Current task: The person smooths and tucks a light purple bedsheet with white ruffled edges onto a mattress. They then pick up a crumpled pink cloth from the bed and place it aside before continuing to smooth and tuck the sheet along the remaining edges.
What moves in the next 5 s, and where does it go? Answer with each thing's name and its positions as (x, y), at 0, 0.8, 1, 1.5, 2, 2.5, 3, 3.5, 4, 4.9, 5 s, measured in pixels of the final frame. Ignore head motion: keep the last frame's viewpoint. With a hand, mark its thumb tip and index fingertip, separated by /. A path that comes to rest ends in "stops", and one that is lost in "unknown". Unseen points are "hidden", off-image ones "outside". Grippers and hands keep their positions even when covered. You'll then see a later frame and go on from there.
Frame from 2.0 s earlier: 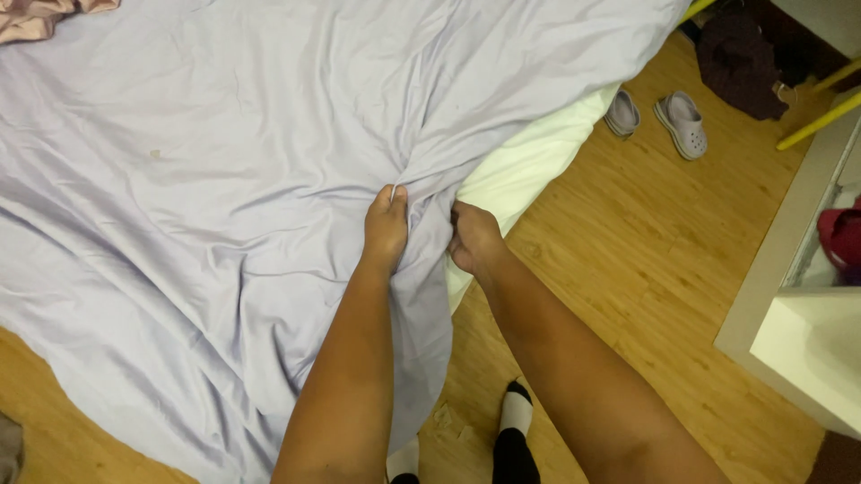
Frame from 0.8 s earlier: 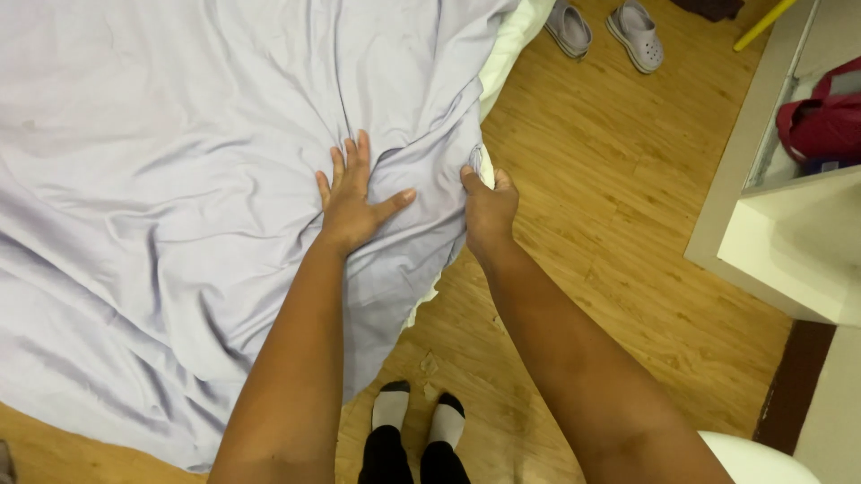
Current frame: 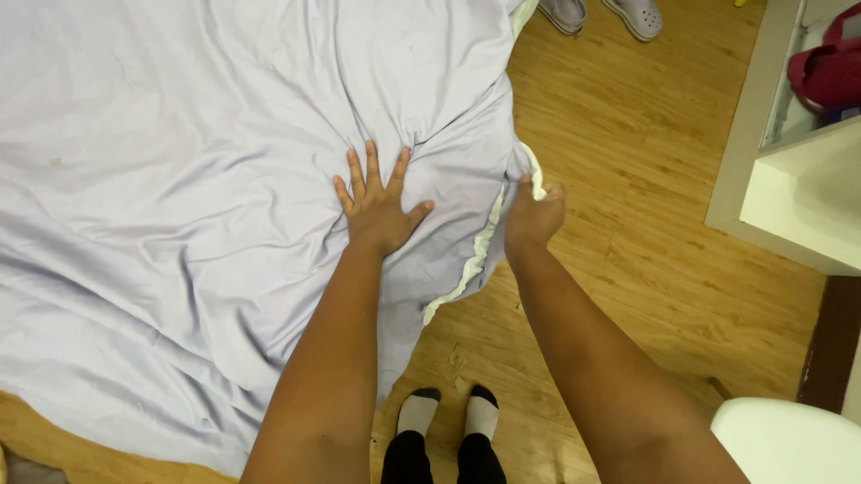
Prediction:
light purple bedsheet with white ruffled edges: (215, 168) (277, 142) (280, 144) (280, 149) (298, 134) (301, 128) (303, 145) (311, 147) (313, 142) (301, 147) (301, 147)
left hand: (434, 207)/(404, 151) (437, 194)/(429, 106) (450, 191)/(437, 101) (444, 154)/(443, 94) (466, 132)/(460, 95) (444, 136)/(449, 108) (460, 137)/(455, 103) (463, 130)/(464, 102) (472, 143)/(464, 109) stops
right hand: (528, 175)/(535, 190) (462, 173)/(484, 110) (464, 164)/(485, 105) (489, 139)/(530, 109) (505, 140)/(498, 131) (490, 115)/(470, 118) (545, 124)/(528, 130) (559, 126)/(537, 115) (528, 130)/(498, 126) (549, 174)/(534, 168) (552, 178)/(540, 172)

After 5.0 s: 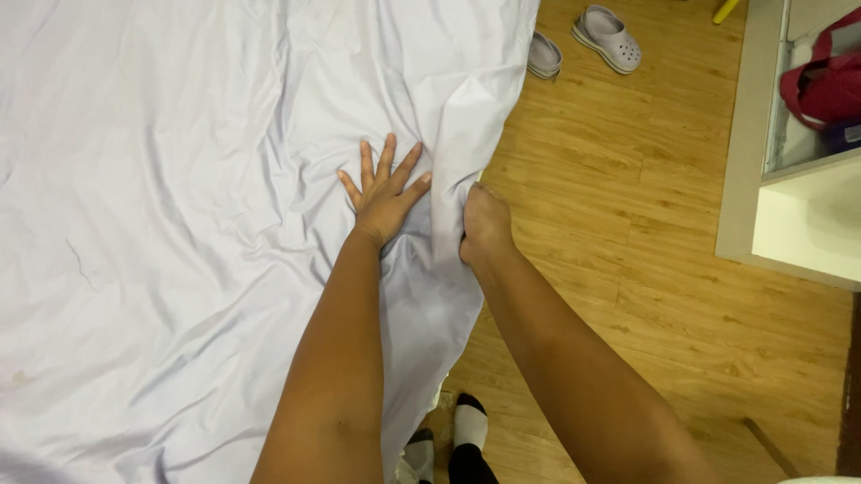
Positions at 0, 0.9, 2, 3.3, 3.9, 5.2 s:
light purple bedsheet with white ruffled edges: (258, 219) (257, 204) (236, 185) (241, 180) (102, 150) (102, 150)
left hand: (432, 179)/(420, 148) (418, 168)/(391, 121) (385, 182)/(288, 119) (278, 153)/(236, 131) (72, 172)/outside outside
right hand: (526, 200)/(514, 194) (458, 202)/(466, 142) (406, 234)/(378, 130) (319, 157)/(304, 105) (112, 145)/(64, 84) outside

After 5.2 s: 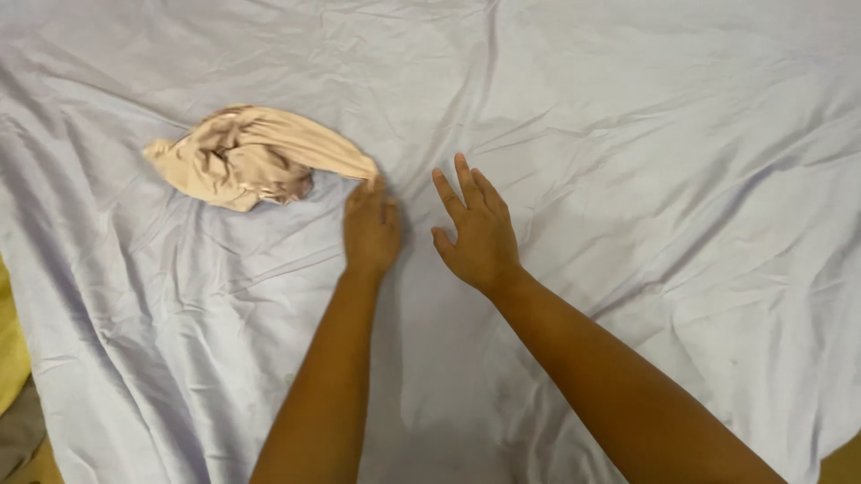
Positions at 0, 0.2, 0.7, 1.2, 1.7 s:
crumpled pink cloth: (253, 156) (351, 171) (498, 221) (546, 241) (677, 256)
left hand: (393, 202)/(381, 177) (484, 220)/(484, 205) (611, 267)/(607, 220) (543, 246)/(527, 227) (698, 260)/(680, 205)
right hand: (436, 233)/(436, 172) (483, 235)/(496, 167) (610, 243)/(600, 229) (744, 246)/(733, 241) (662, 247)/(647, 210)

